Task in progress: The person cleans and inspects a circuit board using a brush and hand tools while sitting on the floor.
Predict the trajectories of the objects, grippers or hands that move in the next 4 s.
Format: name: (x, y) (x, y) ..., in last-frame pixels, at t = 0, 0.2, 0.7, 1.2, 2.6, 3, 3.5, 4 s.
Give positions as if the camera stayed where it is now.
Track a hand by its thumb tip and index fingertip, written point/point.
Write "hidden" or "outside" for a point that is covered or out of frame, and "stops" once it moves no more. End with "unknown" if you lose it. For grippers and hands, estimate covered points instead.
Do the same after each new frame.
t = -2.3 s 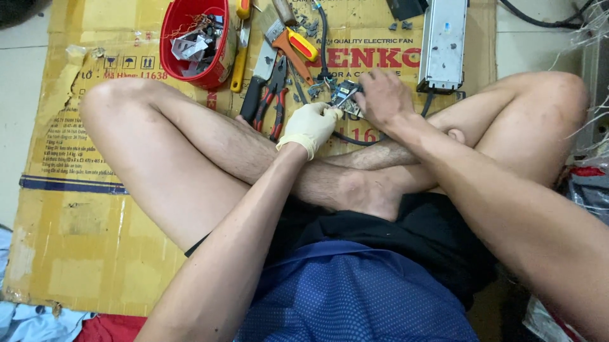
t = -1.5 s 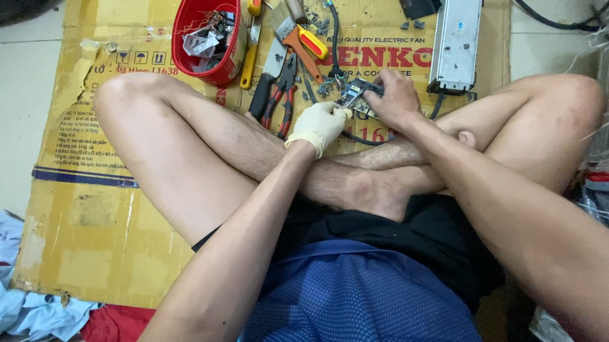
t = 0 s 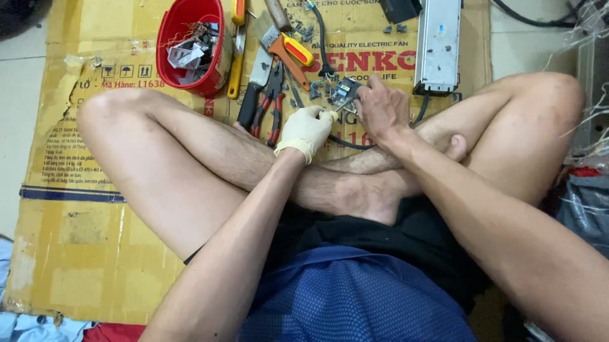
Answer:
circuit board: (349, 96) (345, 95) (351, 99) (370, 100) (352, 91) (354, 97) stops
screwdriver with amber handle: (335, 112) (333, 113) (336, 127) (332, 122) (328, 113) (325, 110) (333, 110) (332, 108)
left hand: (326, 115)/(330, 118) (327, 116)/(331, 118) (324, 110)/(330, 109) (332, 118)/(340, 113) (328, 123)/(323, 119) (323, 119)/(328, 103) (327, 123)/(329, 118) (329, 130)/(330, 112)
right hand: (360, 100)/(363, 102) (358, 97)/(365, 96) (367, 98)/(370, 96) (347, 116)/(348, 117) (347, 104)/(348, 97) (353, 109)/(365, 82) stops

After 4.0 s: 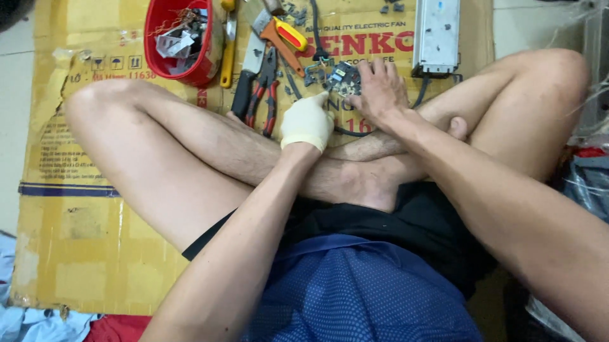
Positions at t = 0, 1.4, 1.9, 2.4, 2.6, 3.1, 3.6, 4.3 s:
circuit board: (347, 81) (348, 84) (345, 84) (343, 87) (340, 89) (341, 93) (339, 97) (337, 90)
screwdriver with amber handle: (327, 93) (329, 93) (327, 92) (328, 104) (317, 87) (319, 88) hidden hidden
left hand: (325, 116)/(325, 97) (334, 110)/(331, 93) (322, 112)/(329, 95) (322, 114)/(328, 104) (314, 99)/(318, 90) (318, 91)/(320, 89) (333, 74)/(328, 69) (320, 105)/(322, 111)
right hand: (349, 98)/(361, 69) (350, 100)/(363, 71) (347, 103)/(358, 76) (341, 103)/(354, 76) (346, 104)/(347, 72) (345, 105)/(341, 72) (342, 109)/(345, 84) (341, 105)/(340, 74)

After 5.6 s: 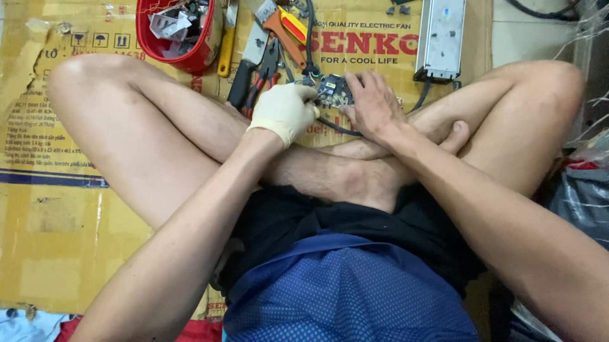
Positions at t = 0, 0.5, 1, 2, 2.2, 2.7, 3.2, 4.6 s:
circuit board: (338, 92) (349, 106) (338, 102) (347, 99) (338, 103) (343, 100) (387, 96) (347, 104)
screwdriver with amber handle: (313, 105) hidden hidden hidden (315, 106) (321, 104) hidden (322, 96)
left hand: (310, 104)/(316, 98) (340, 79)/(336, 79) (323, 90)/(320, 81) (327, 103)/(326, 96) (309, 117)/(313, 111) (314, 110)/(315, 108) (344, 108)/(338, 103) (321, 103)/(313, 108)
right hand: (343, 109)/(346, 75) (347, 114)/(353, 90) (341, 116)/(348, 87) (347, 111)/(350, 78) (366, 99)/(341, 80) (343, 119)/(335, 82) (342, 119)/(338, 88) (347, 118)/(339, 84)

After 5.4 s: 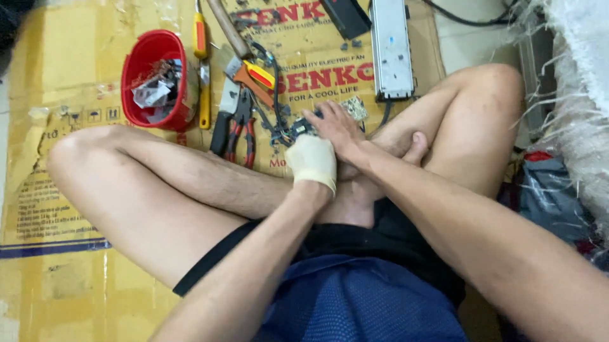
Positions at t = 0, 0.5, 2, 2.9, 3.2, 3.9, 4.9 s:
screwdriver with amber handle: (304, 134) (310, 140) (291, 124) (282, 111) (285, 123) (307, 132) hidden
left hand: (319, 150)/(317, 155) (310, 142)/(308, 145) (293, 126)/(288, 127) (281, 114)/(280, 109) (280, 122)/(284, 118) (295, 130)/(288, 130) (311, 145)/(306, 151)
right hand: (322, 137)/(308, 114) (314, 138)/(308, 109) (313, 127)/(310, 109) (314, 149)/(313, 105) (318, 144)/(317, 107) (321, 139)/(321, 110) (322, 133)/(325, 103)

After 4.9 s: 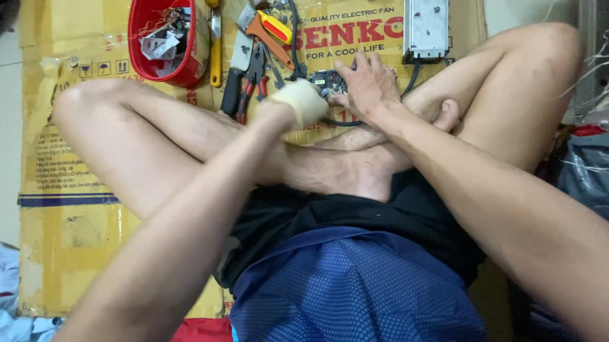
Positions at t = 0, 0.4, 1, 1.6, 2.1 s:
circuit board: (335, 85) (335, 82) (338, 85) (373, 82) (337, 82)
screwdriver with amber handle: hidden hidden (289, 78) (276, 69) (266, 93)
left hand: (321, 109)/(314, 116) (334, 112)/(319, 102) (300, 85)/(294, 85) (303, 79)/(306, 76) (229, 46)/(239, 54)
right hand: (332, 98)/(338, 65) (331, 95)/(339, 56) (333, 92)/(333, 85) (321, 83)/(321, 76) (315, 71)/(318, 61)

